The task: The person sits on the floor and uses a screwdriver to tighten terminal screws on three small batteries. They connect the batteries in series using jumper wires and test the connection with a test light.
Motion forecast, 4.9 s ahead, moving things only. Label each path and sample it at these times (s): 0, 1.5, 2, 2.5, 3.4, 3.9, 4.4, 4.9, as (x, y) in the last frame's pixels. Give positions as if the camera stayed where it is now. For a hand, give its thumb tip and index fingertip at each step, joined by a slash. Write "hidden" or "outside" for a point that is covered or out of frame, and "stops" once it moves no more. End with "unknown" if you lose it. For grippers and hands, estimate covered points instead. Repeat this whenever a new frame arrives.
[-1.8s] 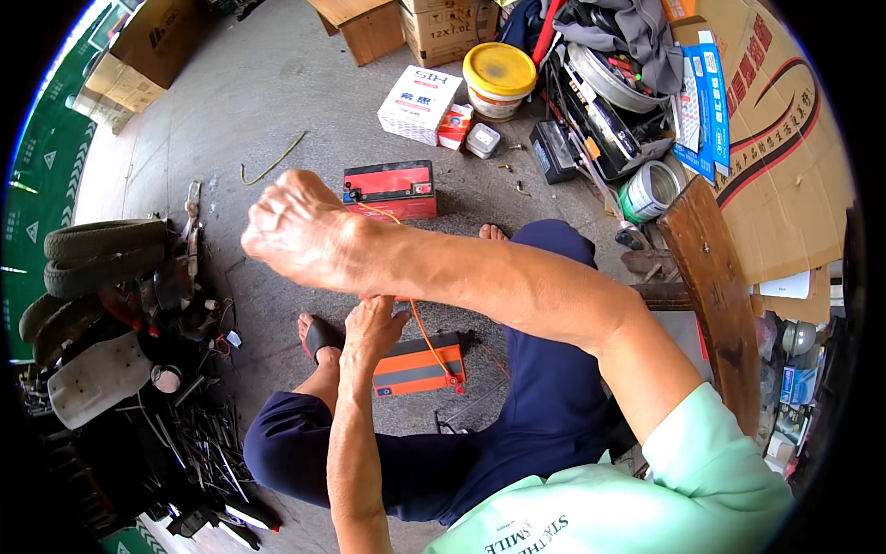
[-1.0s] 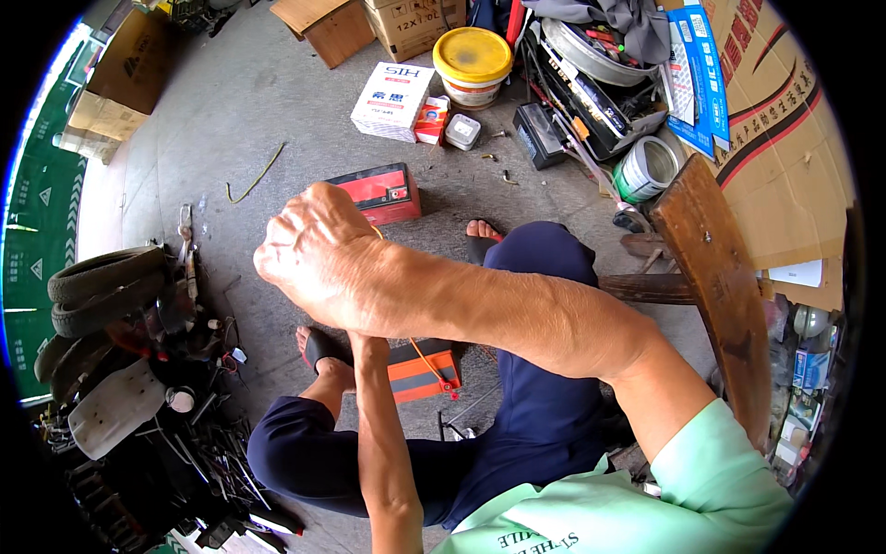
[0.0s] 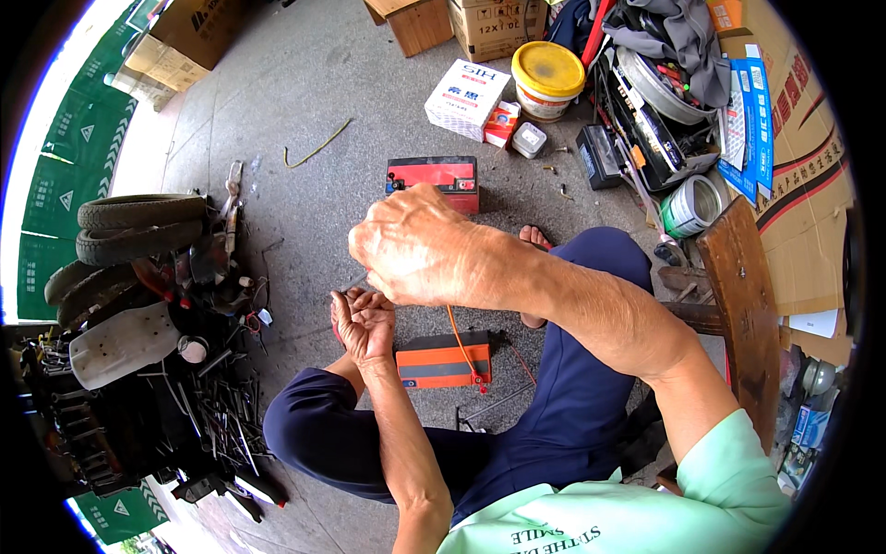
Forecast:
yellow jumper wire: (453, 320) (450, 323) (445, 323) (440, 323) (468, 300) (485, 292) stops
left hand: (331, 292)/(346, 293) (438, 295)/(443, 301) (441, 302)/(446, 301) (437, 303)/(441, 302) (472, 299)/(473, 300) (485, 297)/(485, 298) stops
right hand: (375, 271)/(388, 257) (397, 255)/(393, 242) (416, 255)/(402, 236) (422, 266)/(408, 244) (457, 264)/(450, 250) (505, 247)/(511, 240) (485, 252)/(492, 245) (473, 247)/(476, 242)

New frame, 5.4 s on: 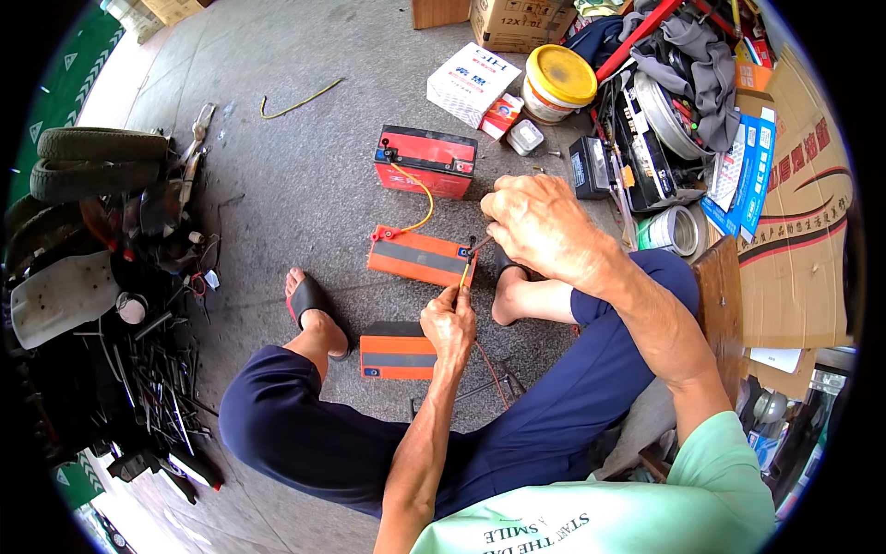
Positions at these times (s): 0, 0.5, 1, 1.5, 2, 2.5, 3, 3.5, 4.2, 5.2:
yellow jumper wire: (461, 284) (457, 283) (456, 282) (454, 281) (452, 280) (449, 281) hidden hidden hidden (436, 322)
left hand: (463, 288)/(462, 287) (459, 287)/(459, 287) (458, 284)/(459, 289) (451, 284)/(449, 297) (448, 285)/(444, 298) (447, 285)/(443, 296) (468, 296)/(466, 270) (468, 298)/(466, 268) (467, 298)/(466, 266) (478, 285)/(474, 255)
right hand: (495, 226)/(501, 217) (484, 236)/(490, 229) (472, 241)/(478, 230) (468, 223)/(474, 210) (468, 225)/(472, 209) (471, 231)/(476, 212) (471, 248)/(477, 223) (468, 241)/(475, 218) (472, 245)/(476, 217) (465, 246)/(471, 218)

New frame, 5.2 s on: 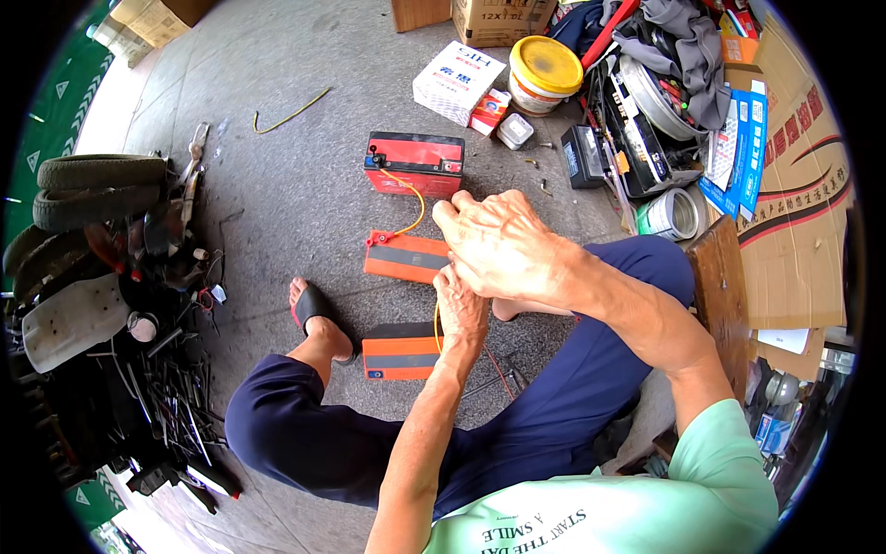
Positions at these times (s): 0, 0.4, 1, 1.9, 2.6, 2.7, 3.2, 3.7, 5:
yellow jumper wire: (436, 321) (440, 305) (446, 281) (446, 282) (444, 285) (445, 282) (440, 304) (435, 326) (434, 318)
left hand: (476, 282)/(470, 253) (463, 298)/(459, 266) (447, 283)/(450, 290) (444, 288)/(444, 290) (443, 286)/(443, 290) (443, 290)/(439, 292) (464, 300)/(461, 277) (473, 288)/(472, 266) (480, 305)/(472, 271)
right hand: (451, 247)/(456, 219) (447, 245)/(456, 220) (447, 239)/(454, 220) (451, 236)/(447, 210) (452, 233)/(457, 217) (447, 231)/(454, 217) (470, 258)/(450, 217) (453, 239)/(452, 212) (449, 243)/(457, 227)

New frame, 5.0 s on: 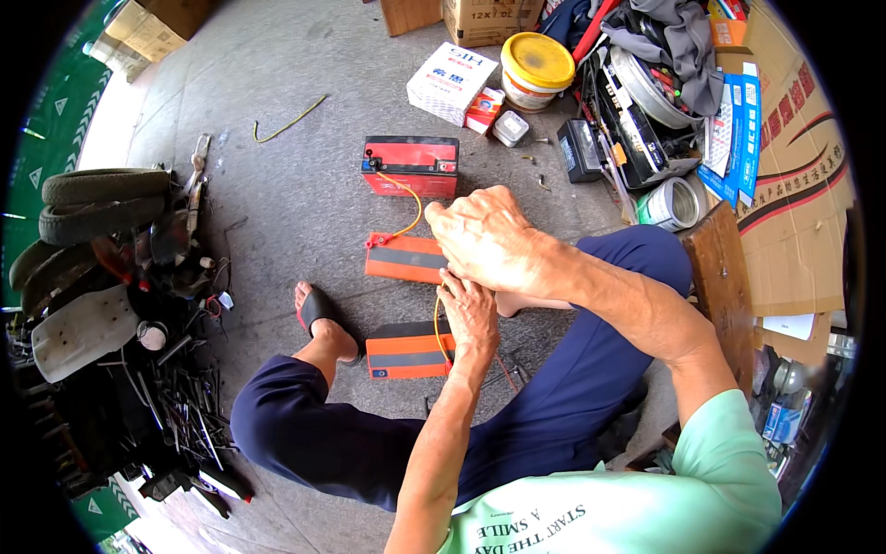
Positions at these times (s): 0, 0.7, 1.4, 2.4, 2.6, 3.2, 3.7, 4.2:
yellow jumper wire: (436, 316) (448, 268) (447, 267) (448, 275) (446, 271) (442, 277) (436, 301) (437, 300)
left hand: (481, 302)/(472, 268) (473, 322)/(452, 277) (466, 317)/(454, 281) (487, 334)/(463, 292) (483, 335)/(460, 294) (481, 342)/(459, 302) (447, 344)/(433, 328) (446, 352)/(433, 332)
right hand: (442, 240)/(449, 225) (483, 250)/(484, 241) (471, 252)/(470, 246) (476, 263)/(471, 251) (466, 255)/(458, 241) (452, 243)/(447, 233) stops

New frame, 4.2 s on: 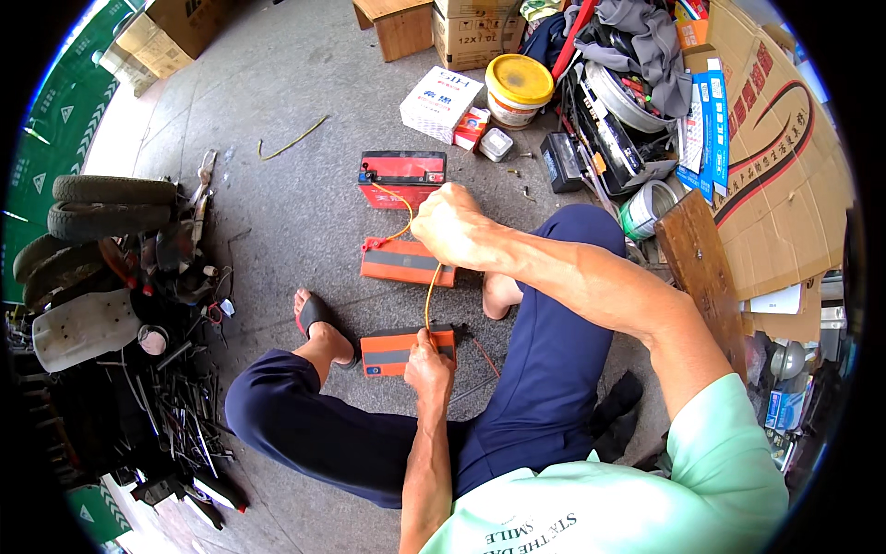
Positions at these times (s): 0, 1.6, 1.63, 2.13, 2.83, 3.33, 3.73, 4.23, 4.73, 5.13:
red-handled screwdriver: hidden (422, 228) (426, 243) (460, 248) (432, 48) (410, 102) (447, 107) (429, 118) (391, 119) (341, 204)
reddish-brown jumper wire: (486, 357) (486, 357) (486, 357) (486, 357) (486, 357) (486, 357) (490, 346) (498, 323) (442, 274) (415, 306)
left hand: (438, 353)/(425, 334) (446, 366)/(432, 365) (449, 368)/(440, 369) (445, 366)/(448, 374) (511, 376)/(502, 369) (510, 377)/(502, 374) (510, 359)/(498, 350) (512, 344)/(517, 338) (436, 314)/(446, 306) (413, 333)/(422, 328)
right hand: (440, 240)/(436, 237) (444, 241)/(456, 232) (445, 250)/(459, 240) (494, 275)/(501, 264) (438, 87)/(462, 101) (437, 129)/(455, 116) (480, 129)/(485, 113) (464, 139)/(470, 118) (417, 156)/(438, 155) (395, 240)/(380, 238)

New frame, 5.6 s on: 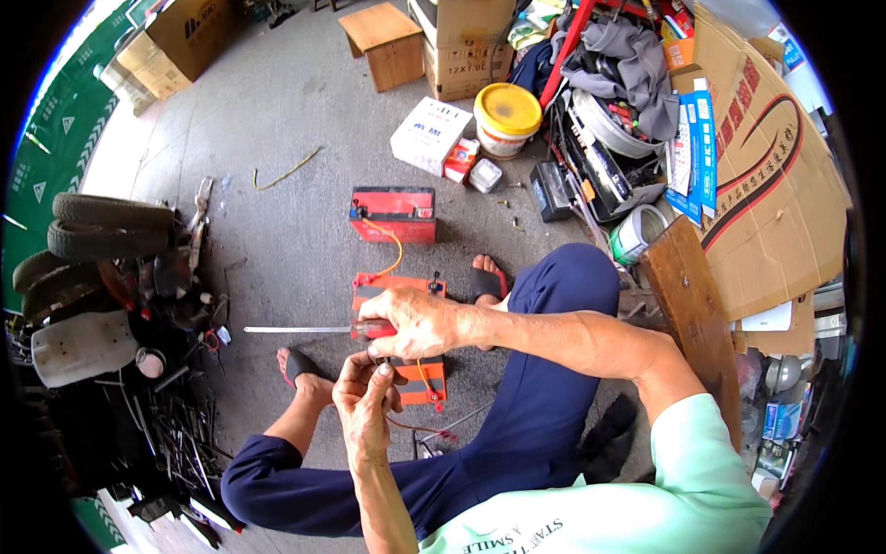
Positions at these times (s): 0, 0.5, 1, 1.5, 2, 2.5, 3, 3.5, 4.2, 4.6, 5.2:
red-handled screwdriver: (330, 330) (358, 273) (365, 290) (264, 341) (243, 353) (237, 346) (237, 343) (239, 339) (289, 325) (280, 321) (278, 326)
reddish-brown jumper wire: (389, 418) (369, 446) (273, 413) (257, 386) (239, 371) (236, 354) (240, 354) (247, 395) (284, 369) (274, 366) (269, 375)
small terminal screw: hidden hidden hidden hidden hidden hidden hidden hidden hidden (294, 263) (286, 281)
left hand: (387, 365)/(384, 358) (346, 391)/(345, 387) (255, 374)/(267, 358) (246, 355)/(256, 344) (232, 318)/(246, 317) (233, 327)/(244, 328) (234, 325)/(244, 325) (254, 319)/(267, 312) (280, 293)/(287, 277) (279, 288)/(285, 276) (288, 292)/(294, 282)
right hand: (375, 352)/(368, 325) (392, 294)/(402, 276) (397, 320)/(401, 307) (301, 370)/(297, 348) (472, 319)/(477, 330) (431, 355)/(441, 344) (434, 346)/(438, 342) (462, 285)/(468, 286) (279, 245)/(290, 251) (301, 260)/(294, 257) (302, 276)/(294, 272)

